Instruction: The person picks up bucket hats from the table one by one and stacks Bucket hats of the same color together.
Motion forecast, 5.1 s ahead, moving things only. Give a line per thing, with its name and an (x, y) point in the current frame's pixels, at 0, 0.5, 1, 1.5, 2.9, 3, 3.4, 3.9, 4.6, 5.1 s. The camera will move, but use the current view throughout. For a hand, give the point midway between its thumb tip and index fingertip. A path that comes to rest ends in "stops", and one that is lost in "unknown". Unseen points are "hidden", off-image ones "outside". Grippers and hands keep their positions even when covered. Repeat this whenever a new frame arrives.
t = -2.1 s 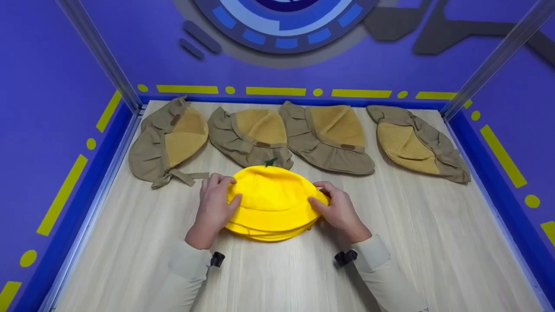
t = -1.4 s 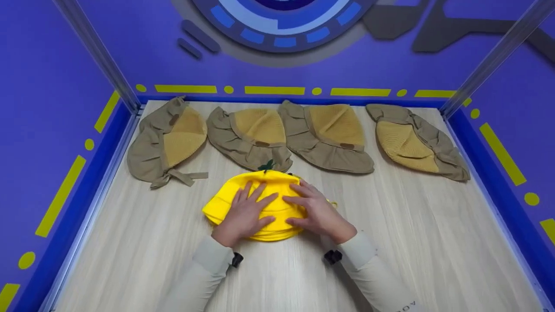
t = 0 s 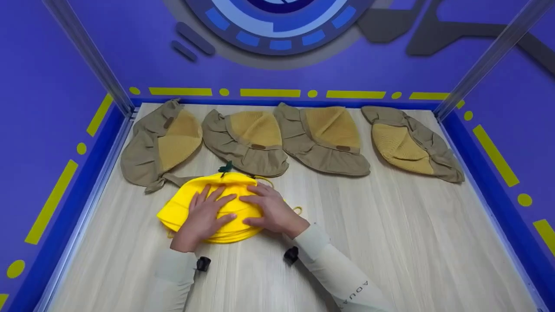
tan bucket hat with knit crown: (323, 140) (323, 140) (323, 140) (322, 137) (340, 132) (345, 131) (354, 133) (347, 150) (347, 175) (356, 162)
left hand: (239, 208) (240, 208) (240, 208) (239, 208) (240, 206) (240, 206) (239, 204) (256, 159) (295, 159) (310, 152)
right hand: (245, 212) (249, 209) (302, 150) (348, 146) (367, 137) (371, 137) (389, 145) (392, 165) (391, 169) (402, 159)

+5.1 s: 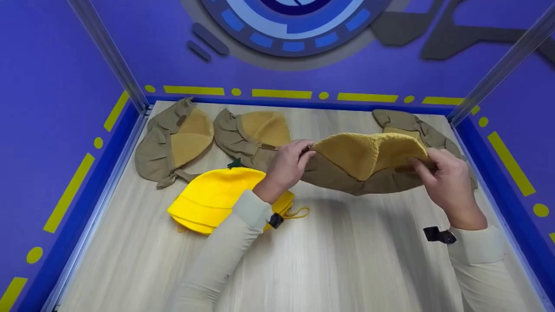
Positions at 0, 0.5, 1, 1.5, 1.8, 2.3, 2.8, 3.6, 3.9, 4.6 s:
tan bucket hat with knit crown: (366, 165) (378, 175) (358, 197) (352, 196) (352, 193) (346, 198) stops
tan bucket hat with knit crown: (419, 130) (419, 130) (419, 130) (419, 130) (419, 130) (419, 130) (406, 141) (408, 139) (405, 132) (381, 131)
left hand: (320, 153) (326, 162) (319, 194) (326, 193) (358, 203) (356, 212) unknown
right hand: (413, 163) (408, 171) (390, 187) (387, 186) (385, 173) (402, 155) (408, 161) (451, 148) (457, 136) (443, 121)

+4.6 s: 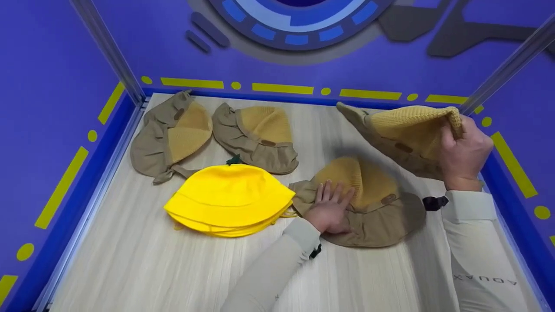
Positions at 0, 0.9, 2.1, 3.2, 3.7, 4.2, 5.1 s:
tan bucket hat with knit crown: (412, 137) (391, 168) (385, 169) (367, 195) stops
left hand: (355, 211) (352, 163) (333, 175) (333, 179) (333, 189) stops
right hand: (451, 121) (414, 140) (428, 171) (407, 188) (399, 193) (398, 191) (344, 198)

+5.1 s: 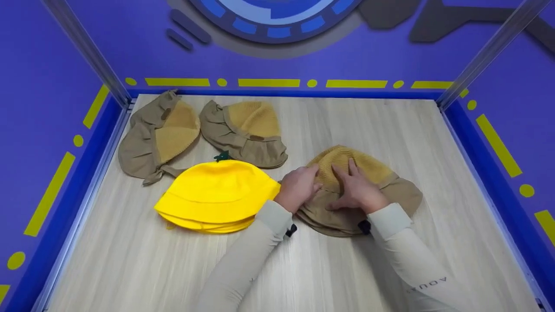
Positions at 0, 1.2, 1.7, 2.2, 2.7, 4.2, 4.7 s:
tan bucket hat with knit crown: (356, 188) (392, 192) stops
tan bucket hat with knit crown: (245, 133) (242, 128) (245, 127) (258, 116) (304, 112) (338, 151) (330, 140)
left hand: (321, 183) (279, 139) (274, 138) (272, 124) (281, 130) (294, 160) (299, 163)
right hand: (334, 188) (332, 191) (333, 190) (333, 190) (334, 188) (345, 163) (356, 153)

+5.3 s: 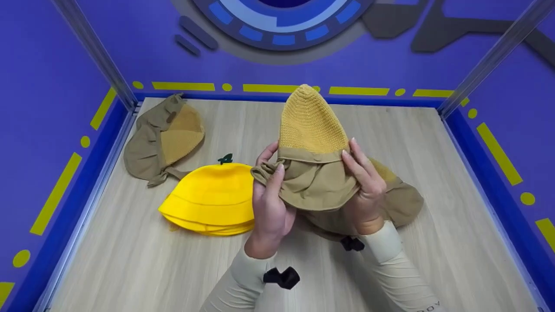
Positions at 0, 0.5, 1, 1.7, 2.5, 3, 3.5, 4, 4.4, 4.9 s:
tan bucket hat with knit crown: (312, 154) (308, 152) (312, 154) (334, 149) (346, 180) (348, 181) (333, 174) (347, 182) (355, 178) (361, 176)
left hand: (284, 157) (277, 152) (261, 153) (293, 163) (305, 191) (305, 192) (311, 196) (295, 196) (258, 166) (208, 144)
right hand: (349, 160) (352, 158) (373, 150) (418, 156) (417, 193) (413, 194) (349, 184) (335, 192) (335, 184) unknown

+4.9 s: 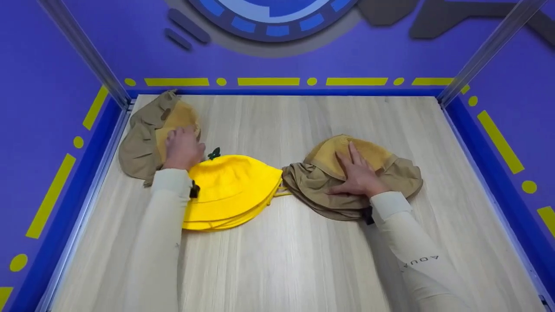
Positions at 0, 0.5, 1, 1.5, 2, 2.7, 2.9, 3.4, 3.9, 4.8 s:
tan bucket hat with knit crown: (158, 135) (159, 133) (164, 128) (180, 116) (206, 102) (260, 119) (280, 132) (301, 162) (315, 157) (339, 148)
left hand: (204, 141) (179, 146) (177, 142) (170, 125) (188, 109) (233, 114) (250, 123) (282, 141) (287, 144) (288, 166)

